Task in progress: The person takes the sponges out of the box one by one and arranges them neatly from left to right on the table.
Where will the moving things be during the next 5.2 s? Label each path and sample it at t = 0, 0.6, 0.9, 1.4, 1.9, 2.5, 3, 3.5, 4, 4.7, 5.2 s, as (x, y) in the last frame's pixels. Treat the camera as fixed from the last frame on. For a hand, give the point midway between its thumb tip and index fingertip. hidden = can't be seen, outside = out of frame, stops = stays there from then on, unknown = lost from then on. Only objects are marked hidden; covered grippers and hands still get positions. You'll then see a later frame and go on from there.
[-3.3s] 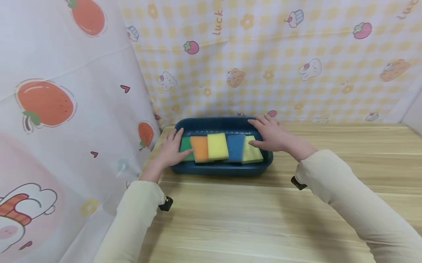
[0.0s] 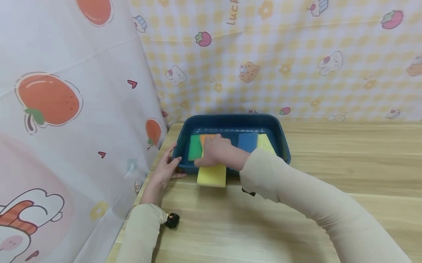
bright yellow sponge: (212, 172) (207, 200) (208, 214) (207, 219) (207, 219) (206, 219) (208, 213) stops
orange sponge: (206, 140) (206, 140) (206, 140) (206, 140) (206, 140) (206, 140) (206, 140) (206, 140) (206, 140) (211, 149) (208, 149)
right hand: (199, 151) (192, 181) (192, 193) (194, 199) (194, 199) (195, 201) (195, 192) (194, 167) (201, 144) (203, 135) (201, 137)

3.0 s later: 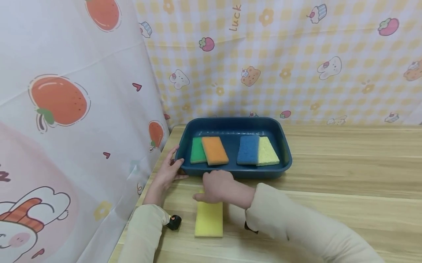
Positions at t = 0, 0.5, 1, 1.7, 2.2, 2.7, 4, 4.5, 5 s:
orange sponge: (215, 150) (215, 150) (215, 150) (215, 149) (212, 150) (212, 149) (215, 148) (218, 147) (224, 153)
right hand: (198, 193) (197, 168) (203, 145) (205, 137) (203, 139) (202, 139) (204, 140) (206, 137) (209, 137)

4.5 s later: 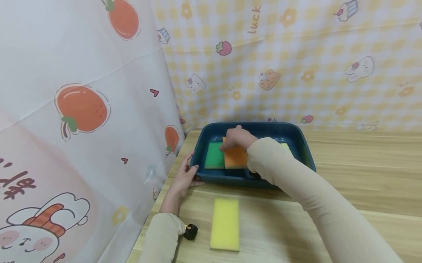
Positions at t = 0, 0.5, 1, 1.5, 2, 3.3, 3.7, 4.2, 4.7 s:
orange sponge: (235, 156) (240, 162) (241, 166) (245, 184) (257, 210) (261, 230) stops
right hand: (222, 143) (225, 143) (227, 147) (231, 164) (240, 188) (246, 211) (246, 210) (246, 209) (245, 192)

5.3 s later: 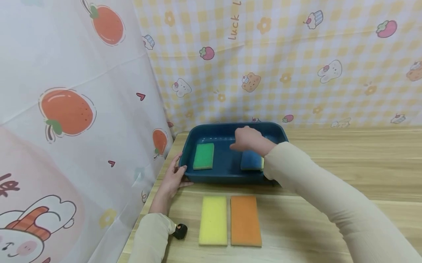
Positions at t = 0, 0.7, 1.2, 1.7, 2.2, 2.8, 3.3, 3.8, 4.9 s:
blue sponge: (251, 159) (250, 156) (249, 157) (248, 158) (249, 158) (253, 153) (257, 160) (266, 172) (281, 222)
right hand: (233, 148) (238, 139) (240, 144) (240, 149) (241, 148) (243, 142) (245, 148) (253, 159) (264, 202)

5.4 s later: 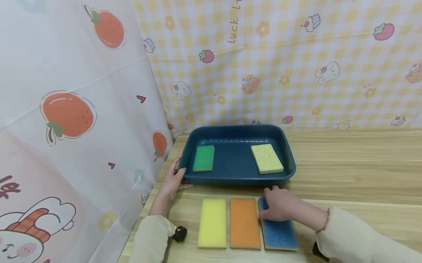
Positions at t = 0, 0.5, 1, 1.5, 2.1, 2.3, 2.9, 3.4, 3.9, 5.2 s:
right hand: (262, 206) (261, 207) (265, 201) (263, 179) (252, 147) (251, 147) (252, 146) (253, 153) (253, 153) (258, 147)

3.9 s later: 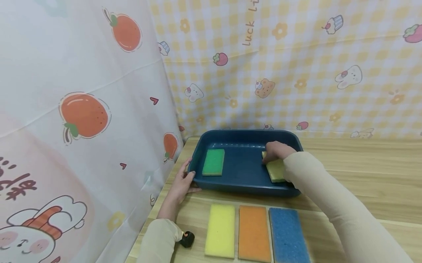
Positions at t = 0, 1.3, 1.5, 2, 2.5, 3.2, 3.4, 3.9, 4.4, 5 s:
pale yellow speckled sponge: (276, 168) (289, 169) (295, 173) (314, 201) (335, 231) (339, 256) (339, 256) (338, 258) (347, 254) (347, 254)
right hand: (265, 159) (271, 153) (275, 154) (287, 172) (303, 191) (307, 214) (307, 215) (306, 219) unknown

